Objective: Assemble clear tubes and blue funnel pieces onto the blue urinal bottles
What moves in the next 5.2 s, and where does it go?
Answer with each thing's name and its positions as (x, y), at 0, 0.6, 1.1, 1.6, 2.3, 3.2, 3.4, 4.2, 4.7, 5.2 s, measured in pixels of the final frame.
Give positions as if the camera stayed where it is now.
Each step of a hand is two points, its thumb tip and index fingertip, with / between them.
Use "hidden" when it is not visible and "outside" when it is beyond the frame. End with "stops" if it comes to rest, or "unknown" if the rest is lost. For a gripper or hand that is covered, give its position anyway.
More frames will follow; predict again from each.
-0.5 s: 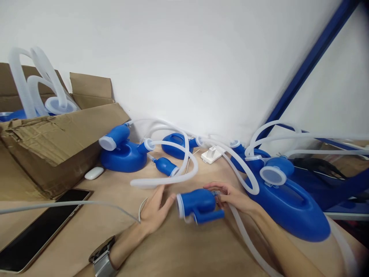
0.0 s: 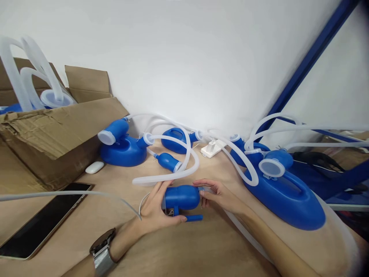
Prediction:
blue funnel piece with handle: (182, 198) (176, 214) (180, 213) (191, 195) (198, 193) (191, 212) (199, 198) (175, 197) (177, 200) (175, 196)
clear cap with strap: (164, 200) (156, 213) (161, 209) (158, 204) (143, 229) hidden hidden hidden hidden hidden
white plastic ring: hidden hidden hidden (174, 189) (182, 189) (177, 203) (175, 208) hidden hidden hidden
long clear tube with cap: (248, 235) (276, 241) (266, 239) (298, 253) (315, 254) (310, 247) (312, 251) (298, 228) (293, 230) (292, 228)
left hand: (181, 217)/(174, 178) (165, 186)/(160, 199) (166, 185)/(162, 197) (165, 187)/(161, 197) (157, 225)/(158, 221) unknown
right hand: (199, 190)/(192, 184) (176, 228)/(176, 196) (185, 224)/(180, 195) (192, 207)/(192, 183) (197, 205)/(198, 180) (193, 224)/(191, 193) (199, 209)/(199, 183) (194, 202)/(194, 184) (203, 194)/(202, 196) (197, 190)/(194, 201)

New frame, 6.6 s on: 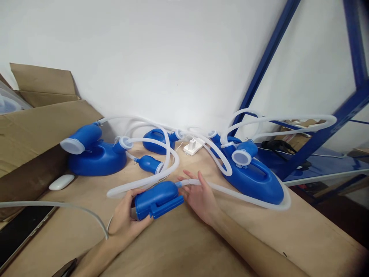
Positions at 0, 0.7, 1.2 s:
blue funnel piece with handle: (156, 199) (177, 223) (177, 224)
long clear tube with cap: (262, 204) (283, 200) (317, 211)
left hand: (150, 209)/(144, 192) (166, 206)/(169, 236) (158, 235)/(165, 209)
right hand: (195, 169)/(184, 172) (213, 176)/(218, 186) (235, 179)/(238, 188)

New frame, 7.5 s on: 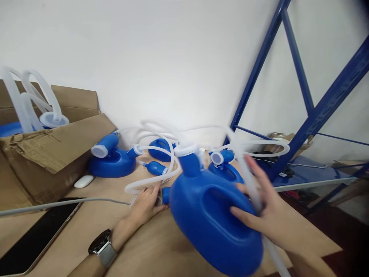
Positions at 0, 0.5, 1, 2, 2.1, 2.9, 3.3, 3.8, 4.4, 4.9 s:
blue funnel piece with handle: (166, 195) (182, 174) stops
long clear tube with cap: (236, 146) (181, 149) (171, 153) (174, 154) (175, 155) (190, 161) (195, 161) (192, 160) (198, 160) (198, 160)
blue urinal bottle: (214, 219) (191, 209) (186, 205) (191, 204) (195, 204) (205, 207) (209, 203) stops
left hand: (162, 203)/(162, 178) (150, 199)/(151, 188) (151, 197)/(154, 195) (168, 210)/(161, 204) (162, 207)/(157, 213) (185, 201)/(175, 184) (162, 182)/(155, 174) (132, 194)/(150, 170) (193, 201)/(184, 205) (195, 198)/(183, 205)
right hand: (232, 203)/(243, 160) (199, 198)/(191, 178) (195, 193)/(190, 178) (174, 190)/(164, 183) (178, 187)/(166, 182) (179, 181)/(178, 175) (187, 179)/(188, 183) (189, 202)/(183, 186) (186, 207)/(187, 190) (188, 208)/(188, 194)

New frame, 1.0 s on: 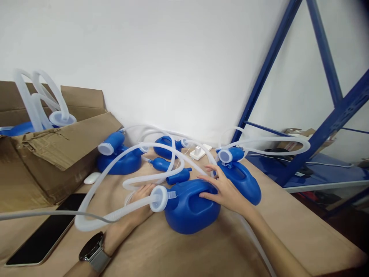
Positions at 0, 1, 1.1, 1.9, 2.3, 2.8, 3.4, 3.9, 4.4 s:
white plastic ring: hidden hidden hidden hidden (189, 192) (189, 192) (193, 191) (194, 193) (171, 193)
long clear tube with cap: (176, 152) (179, 152) (180, 153) (196, 160) (201, 160) (199, 159) (205, 159) stops
blue urinal bottle: (193, 205) (197, 205) (202, 205) (213, 208) (217, 204) (221, 204) (219, 207) (220, 206) (228, 196)
left hand: (156, 196)/(160, 193) (173, 210)/(166, 203) (168, 206)/(162, 212) (191, 201)/(180, 184) (166, 181)/(160, 173) (138, 192)/(154, 168) (200, 202)/(190, 206) (201, 199)/(189, 206) (182, 195)/(173, 201)
right hand: (201, 192)/(196, 177) (179, 190)/(169, 182) (183, 187)/(171, 180) (184, 180)/(184, 174) (193, 178)/(194, 182) (195, 202)/(189, 185) (192, 207)/(193, 190) (194, 208)/(194, 193) (203, 191)/(204, 181)

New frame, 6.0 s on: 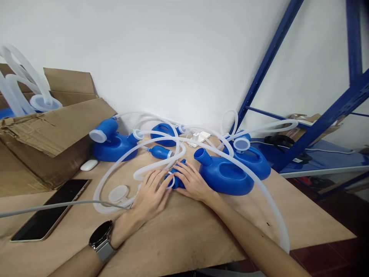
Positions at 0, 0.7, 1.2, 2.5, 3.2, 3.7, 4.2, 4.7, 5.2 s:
blue funnel piece with handle: (178, 177) (179, 188) (175, 190) hidden (183, 176) (177, 179) (174, 179) (173, 178) (176, 183)
white plastic ring: (145, 189) (145, 189) (145, 189) (145, 189) (145, 189) hidden hidden (132, 200) (133, 201)
white plastic ring: (170, 181) (167, 187) (156, 189) hidden (168, 168) (162, 174) (160, 178) (159, 182) (162, 185)
left hand: (168, 187)/(174, 175) (171, 192)/(170, 174) (160, 190)/(163, 177) (150, 187)/(156, 174) (150, 184)/(157, 178) (160, 199)/(154, 195) (142, 194)/(151, 194) (132, 187)/(135, 189) (124, 203)/(134, 202)
right hand: (175, 188)/(171, 173) (184, 202)/(177, 171) (183, 209)/(172, 177) unknown

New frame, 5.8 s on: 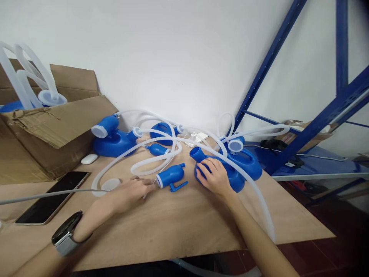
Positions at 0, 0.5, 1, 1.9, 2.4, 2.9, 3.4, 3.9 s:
white plastic ring: (135, 192) (138, 191) (150, 188) (168, 167) (170, 167) (170, 169) (168, 169) (169, 166)
blue urinal bottle: (219, 173) (216, 174) (206, 180) (195, 181) (195, 181) (194, 183) (195, 182) (197, 179)
left hand: (140, 194)/(159, 191) (133, 200)/(135, 194) (147, 193)/(154, 184) (175, 172)/(170, 167) (175, 174)/(172, 164) (167, 143)/(182, 154) (173, 183)/(176, 172) (111, 190)/(116, 187)
right hand: (200, 167)/(198, 162) (201, 165)/(203, 155) (186, 174)/(191, 165) (171, 182)/(175, 165) (171, 180)/(176, 167) (170, 183)/(174, 167) (170, 181)/(175, 168) (172, 176)/(178, 164)

